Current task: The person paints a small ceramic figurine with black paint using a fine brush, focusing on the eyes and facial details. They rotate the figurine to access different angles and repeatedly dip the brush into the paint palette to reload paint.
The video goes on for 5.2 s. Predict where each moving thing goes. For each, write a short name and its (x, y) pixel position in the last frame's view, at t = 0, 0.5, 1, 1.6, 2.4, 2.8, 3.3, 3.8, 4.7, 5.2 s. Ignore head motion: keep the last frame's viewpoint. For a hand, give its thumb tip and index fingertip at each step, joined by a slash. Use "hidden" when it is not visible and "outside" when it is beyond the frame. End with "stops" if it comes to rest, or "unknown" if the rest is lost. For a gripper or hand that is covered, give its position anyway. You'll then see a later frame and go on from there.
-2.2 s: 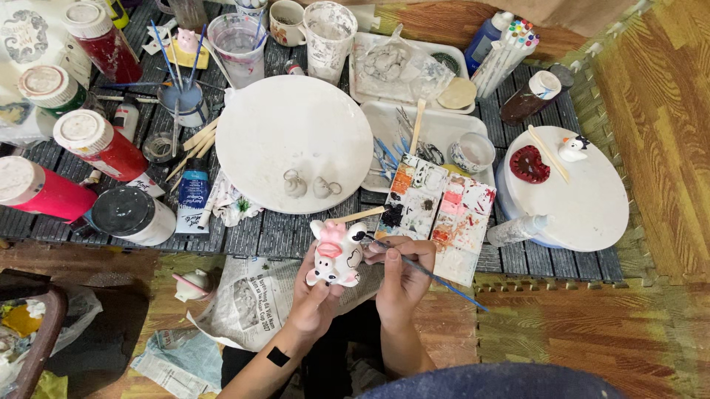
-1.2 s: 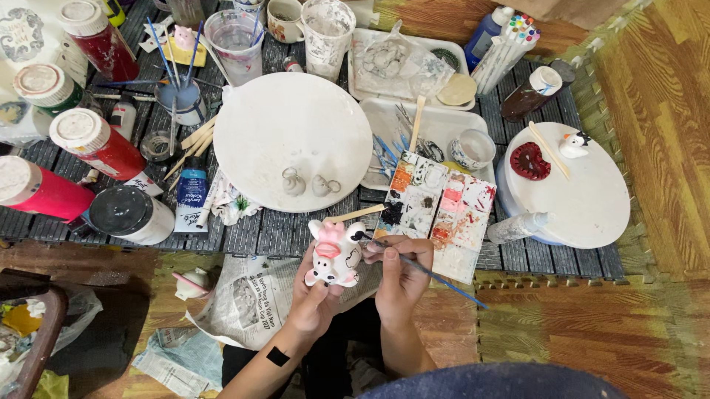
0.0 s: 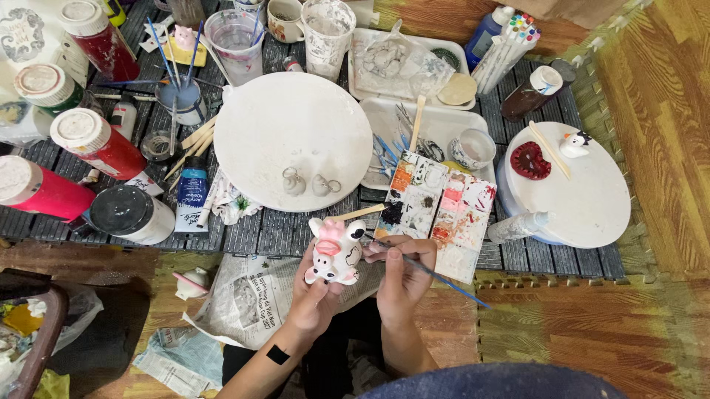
ceramic cow figurine: (335, 252) (334, 251) (334, 251) (334, 252) (336, 252) (336, 251) (336, 252) (308, 244) (261, 239) (264, 245)
fine blue-handled paintbrush: (427, 270) (427, 281) (425, 278) (426, 277) (428, 277) (428, 276) (430, 276) (490, 290) (493, 258) (524, 264)
left hand: (320, 281)/(328, 234) (314, 275)/(331, 226) (314, 278)/(332, 227) (315, 276)/(333, 230) (315, 276)/(334, 231) (315, 276)/(336, 230) (317, 277)/(334, 228) (290, 260)/(306, 218) (237, 241)/(253, 206) (257, 266)/(244, 204)
right hand: (394, 248)/(402, 247) (387, 255)/(400, 250) (382, 254)/(392, 249) (385, 253)/(396, 249) (389, 253)/(400, 250) (390, 253)/(401, 251) (390, 253)/(401, 251) (468, 254)/(473, 259) (456, 229)/(465, 227) (499, 233)/(508, 230)

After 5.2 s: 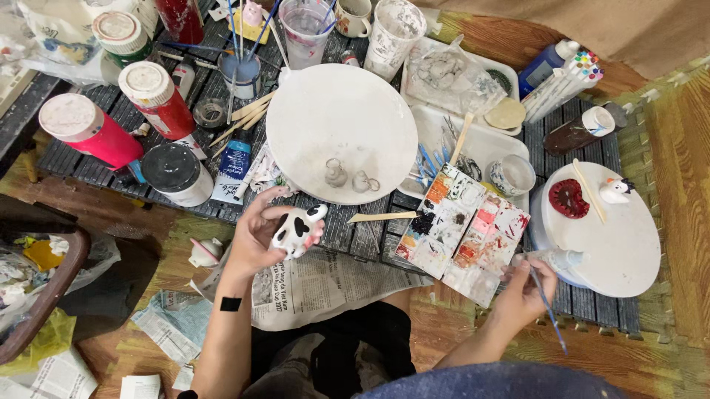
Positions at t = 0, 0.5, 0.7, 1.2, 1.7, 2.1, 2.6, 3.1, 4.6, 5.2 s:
ceramic cow figurine: (298, 231) (294, 208) (285, 206) (309, 235) (327, 244) (332, 247) (336, 250) (325, 252) (337, 248) (337, 248)
fine blue-handled paintbrush: (545, 299) (506, 283) (479, 269) (465, 264) (418, 284) (419, 277) (416, 291) (421, 252) (408, 299) (408, 298)
left hand: (290, 250)/(285, 187) (292, 227)/(270, 198) (279, 218)/(263, 197) (324, 266)/(272, 246) (341, 274)/(289, 258) (344, 283)/(291, 260) (347, 282)/(296, 269) (339, 287)/(284, 258) (355, 275)/(309, 273) (353, 276)/(309, 273)
right hand: (525, 263)/(534, 262) (476, 247)/(481, 246) (466, 246)/(469, 239) (446, 247)/(442, 252) (385, 263)/(391, 260) (389, 261)/(396, 260) (380, 267)/(393, 265) (419, 250)/(410, 242) (377, 267)/(387, 269) (377, 267)/(386, 269)

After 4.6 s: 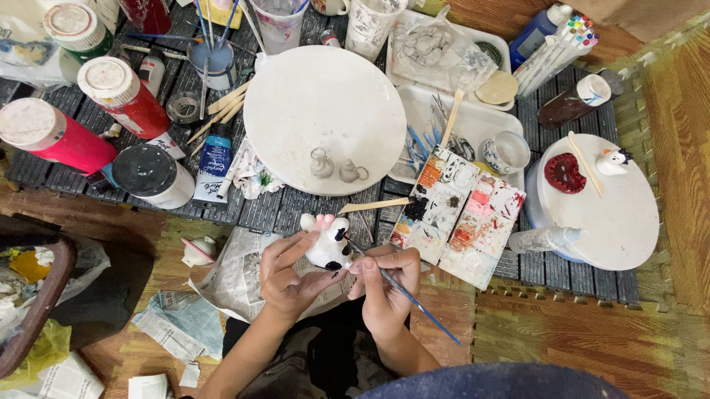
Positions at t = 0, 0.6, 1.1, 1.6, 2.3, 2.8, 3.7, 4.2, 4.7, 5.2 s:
ceramic cow figurine: (327, 242) (327, 242) (328, 243) (328, 243) (328, 242) (328, 241) (328, 241) (310, 230) (293, 225) (308, 230)
fine blue-handled paintbrush: (403, 290) (403, 290) (405, 292) (401, 290) (403, 288) (401, 293) (411, 293) (476, 262) (478, 219) (472, 215)
left hand: (348, 268)/(299, 271) (346, 269)/(299, 270) (347, 270)/(299, 271) (344, 267)/(301, 269) (346, 268)/(300, 268) (348, 265)/(302, 264) (346, 267)/(299, 266) (325, 256)/(274, 235) (275, 218)/(290, 210) (285, 216)/(315, 213)
right hand: (370, 260)/(380, 261) (370, 259)/(379, 260) (375, 264)/(387, 264) (371, 259)/(381, 261) (371, 259)/(380, 260) (370, 261)/(381, 260) (381, 262)/(389, 264) (454, 231)/(458, 233) (460, 210)/(459, 217) (441, 206)/(446, 213)

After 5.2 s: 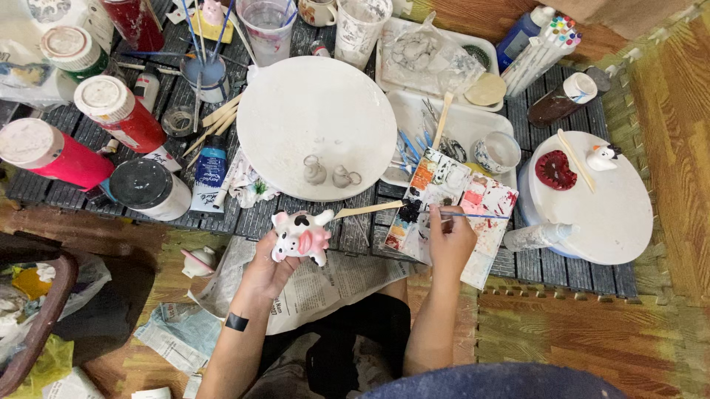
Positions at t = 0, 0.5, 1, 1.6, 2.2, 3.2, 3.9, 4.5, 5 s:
ceramic cow figurine: (302, 236) (306, 226) (315, 231) stops
fine blue-handled paintbrush: (464, 215) (434, 273) (380, 289) stops
left hand: (278, 223)/(308, 219) (278, 222)/(312, 211) (287, 233)/(323, 215) (288, 243)/(325, 215) (289, 240)/(325, 215) stops
right hand: (433, 207)/(438, 214) (408, 246)/(409, 251) (349, 264)/(360, 261) (345, 266)/(356, 260) (346, 264)/(357, 257) (351, 262)/(362, 257) (346, 262)/(357, 256) stops

